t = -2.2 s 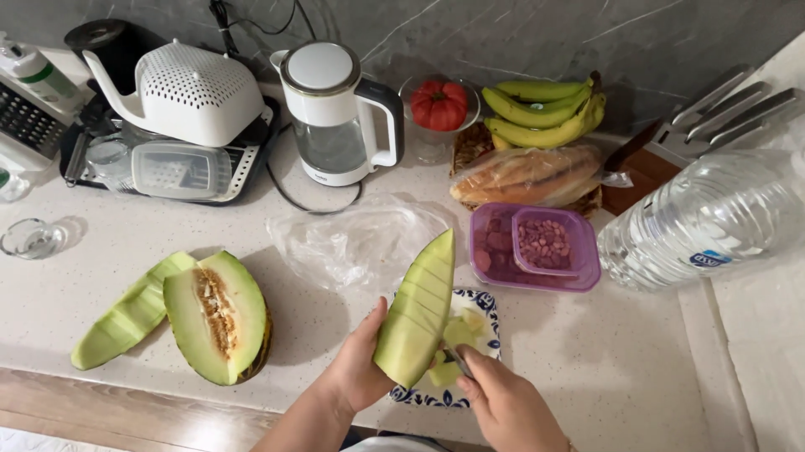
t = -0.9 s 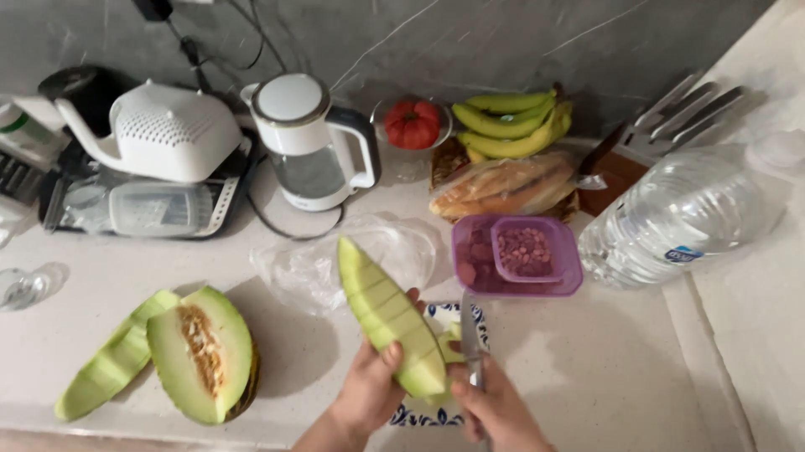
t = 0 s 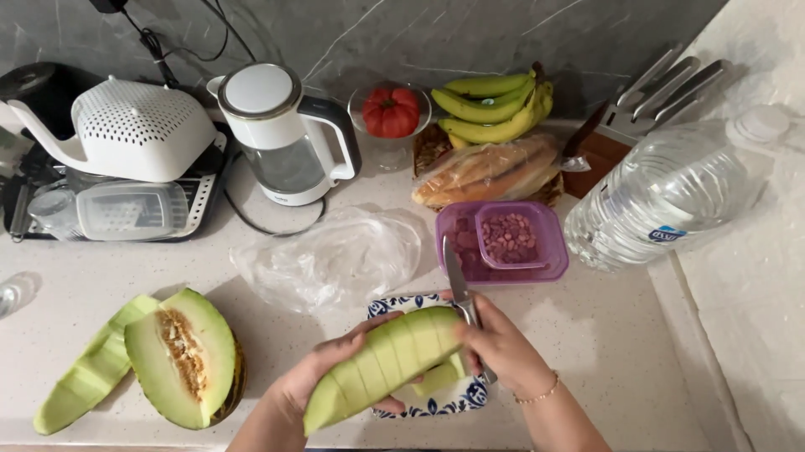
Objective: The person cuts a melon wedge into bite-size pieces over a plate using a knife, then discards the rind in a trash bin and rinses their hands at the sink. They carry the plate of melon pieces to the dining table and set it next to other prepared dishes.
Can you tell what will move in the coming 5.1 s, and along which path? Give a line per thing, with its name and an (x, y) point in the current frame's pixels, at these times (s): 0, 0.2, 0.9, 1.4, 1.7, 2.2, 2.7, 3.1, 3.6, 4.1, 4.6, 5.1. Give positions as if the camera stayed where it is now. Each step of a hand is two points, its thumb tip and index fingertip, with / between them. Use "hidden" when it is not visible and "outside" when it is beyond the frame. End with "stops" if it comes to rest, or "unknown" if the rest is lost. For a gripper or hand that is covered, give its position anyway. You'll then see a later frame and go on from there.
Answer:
scored melon wedge: (382, 364) (390, 361) (401, 376) (399, 372) (400, 372) (395, 377) (396, 368) (391, 364) (394, 353) (398, 354) (397, 337) (404, 317)
small steel knife: (462, 299) (504, 321) (479, 326) (453, 363) hidden hidden hidden hidden (424, 372) (434, 386) (507, 361) (503, 348)
left hand: (357, 334)/(407, 324) (355, 354)/(403, 322) (374, 358)/(415, 339) (383, 353)/(409, 333) (381, 353)/(404, 335) (388, 354)/(403, 336) (370, 333)/(404, 331) (365, 330)/(395, 320) (380, 336)/(388, 315) (392, 357)/(390, 318) (392, 351)/(400, 314) (377, 354)/(412, 318)
right hand: (451, 331)/(444, 308) (509, 324)/(494, 334) (458, 368)/(488, 345) (440, 369)/(449, 374) (423, 373)/(439, 378) (412, 379)/(414, 390) (403, 395)/(402, 415) (394, 414)/(389, 424) (400, 408)/(405, 440) (441, 377)/(434, 410) (498, 381)/(516, 338) (489, 366)/(505, 342)

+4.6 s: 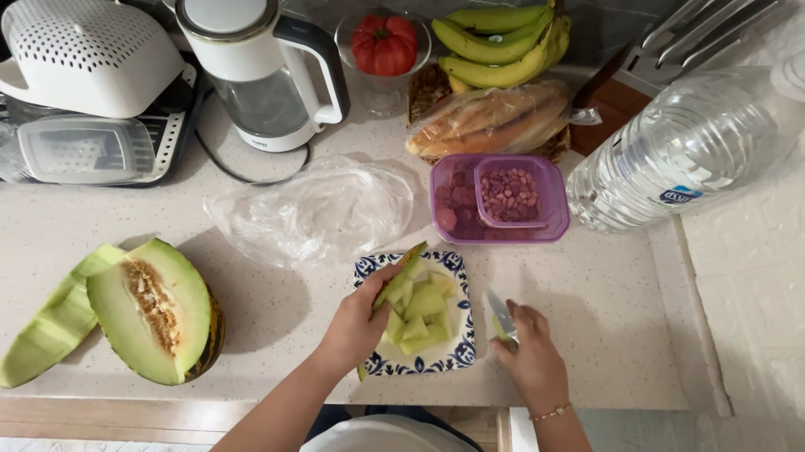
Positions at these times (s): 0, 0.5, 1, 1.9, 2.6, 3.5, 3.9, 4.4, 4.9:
scored melon wedge: (392, 291) (400, 274) (380, 290) (314, 290) (246, 311) (252, 284) (239, 294) stops
small steel knife: (503, 320) (500, 308) (460, 283) (434, 265) (373, 208) (389, 275) (490, 299) (480, 309) (480, 309)
blue patterned plate with melon pieces: (414, 313) (414, 313) (414, 313) (414, 313) (414, 313) (414, 313) (414, 313) (411, 310) (332, 339)
melon chunk: (499, 331) (488, 316) hidden hidden hidden hidden hidden hidden hidden
small melon chunk: hidden hidden hidden (414, 236) hidden (425, 294) hidden hidden hidden
thin melon sliver: hidden hidden hidden hidden (342, 303) (356, 308) (407, 309) hidden hidden
left hand: (386, 304)/(396, 268) (370, 306)/(409, 272) (384, 296)/(395, 265) (323, 281)/(318, 249) (288, 307)/(269, 276) (336, 308)/(346, 298) (384, 319)/(404, 297) (371, 315)/(352, 286) (298, 355)/(265, 300)
right hand: (492, 339)/(515, 298) (484, 324)/(503, 301) (438, 298)/(452, 272) (446, 279)/(458, 261) (414, 234)/(425, 209) (424, 306)/(440, 268) (510, 320)/(517, 297) (475, 304)/(483, 289) (421, 318)/(428, 292)

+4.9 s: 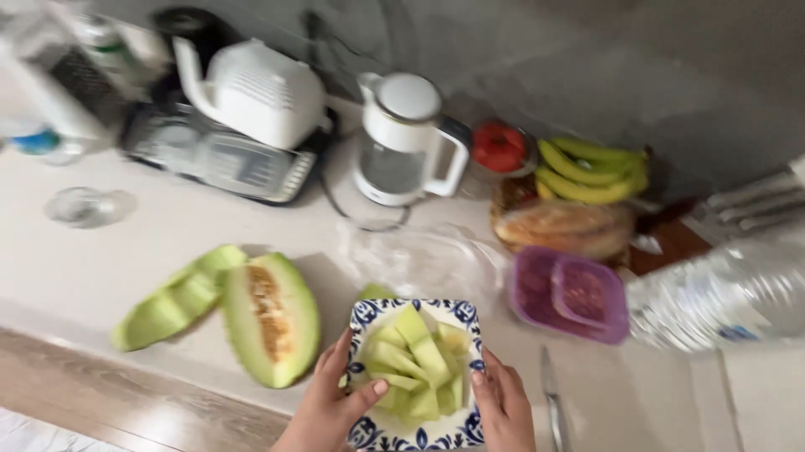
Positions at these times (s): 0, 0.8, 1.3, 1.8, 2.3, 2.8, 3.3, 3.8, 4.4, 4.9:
blue patterned plate with melon pieces: (415, 374) outside hidden hidden hidden hidden hidden hidden outside outside
left hand: (381, 383)/(351, 328) outside unknown
right hand: (477, 377)/(483, 354) outside outside unknown

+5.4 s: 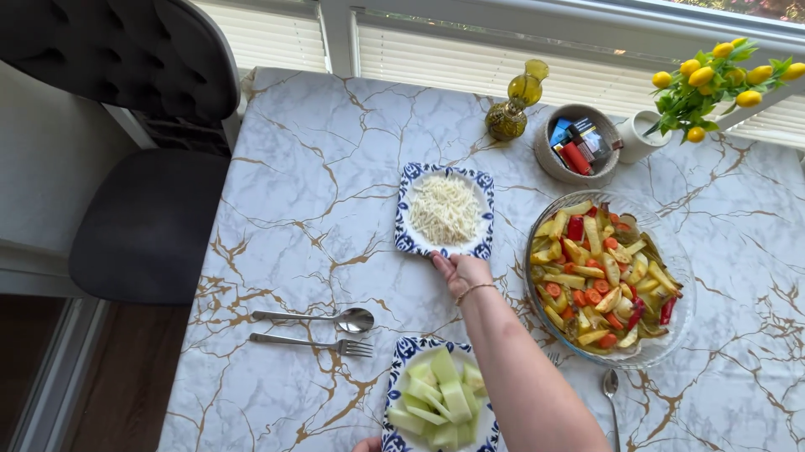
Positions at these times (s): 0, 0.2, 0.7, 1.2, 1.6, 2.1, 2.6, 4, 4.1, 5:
blue patterned plate with melon pieces: (440, 399) (437, 397) (422, 375) (426, 324) (431, 332) (438, 342) (438, 342) hidden hidden hidden
blue patterned plate with shredded cheese: (444, 211) (420, 222) (420, 222) (420, 222) (420, 222) (420, 222) (420, 222) hidden hidden hidden
left hand: (371, 431)/(362, 418) (376, 435)/(371, 425) (366, 418)/(368, 412) (369, 364)/(374, 356) (375, 373)/(381, 365) (367, 447)/(381, 444) outside unknown
right hand: (454, 255)/(448, 253) (464, 283)/(471, 273) (467, 430)/(479, 403) (462, 387)/(468, 355) (469, 393)/(475, 359) outside outside unknown

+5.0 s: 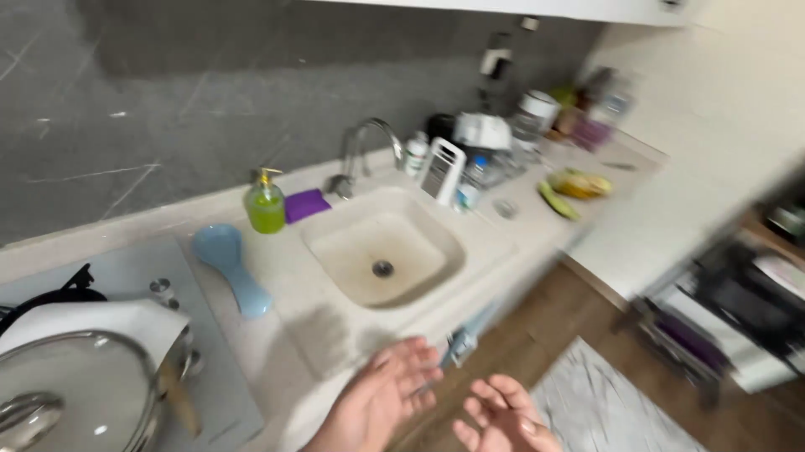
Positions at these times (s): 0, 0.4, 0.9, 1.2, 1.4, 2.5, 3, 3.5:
chrome faucet lever: (337, 187) (337, 187) (338, 186) (342, 183) (342, 183) (342, 183) (348, 184) (352, 177)
left hand: (382, 360)/(418, 339) (336, 203)/(342, 205) (326, 200)/(332, 207) (375, 233)/(385, 233) (373, 233)/(381, 241) (344, 203)/(345, 209) (343, 203)/(354, 206) unknown
right hand: (527, 419)/(495, 377) (454, 252)/(441, 246) (373, 209)/(372, 209) (383, 225)/(379, 234) (386, 225)/(379, 234) (383, 235)/(386, 243) (413, 218)/(410, 218) (418, 249)/(403, 237)

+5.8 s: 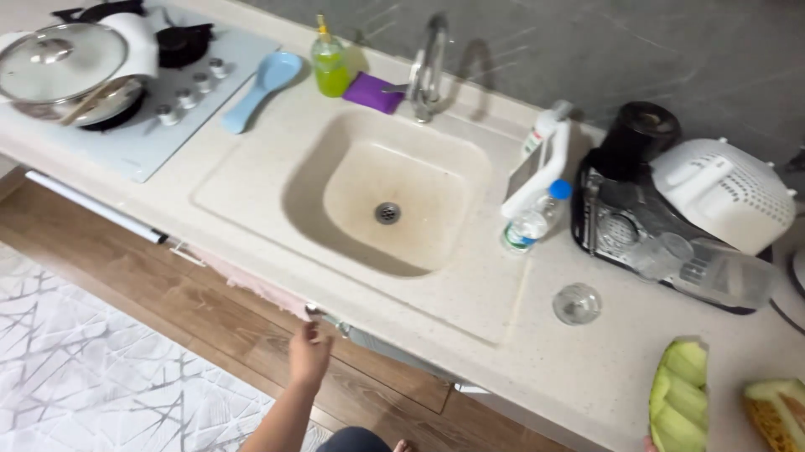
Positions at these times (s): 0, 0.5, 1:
long empty melon rind: hidden (563, 408) outside
blue cabinet door: (384, 352) (415, 374) outside
trash bin with black lid: hidden (401, 343) (432, 396)
left hand: (331, 338)/(315, 323) (356, 406)/(349, 366) outside

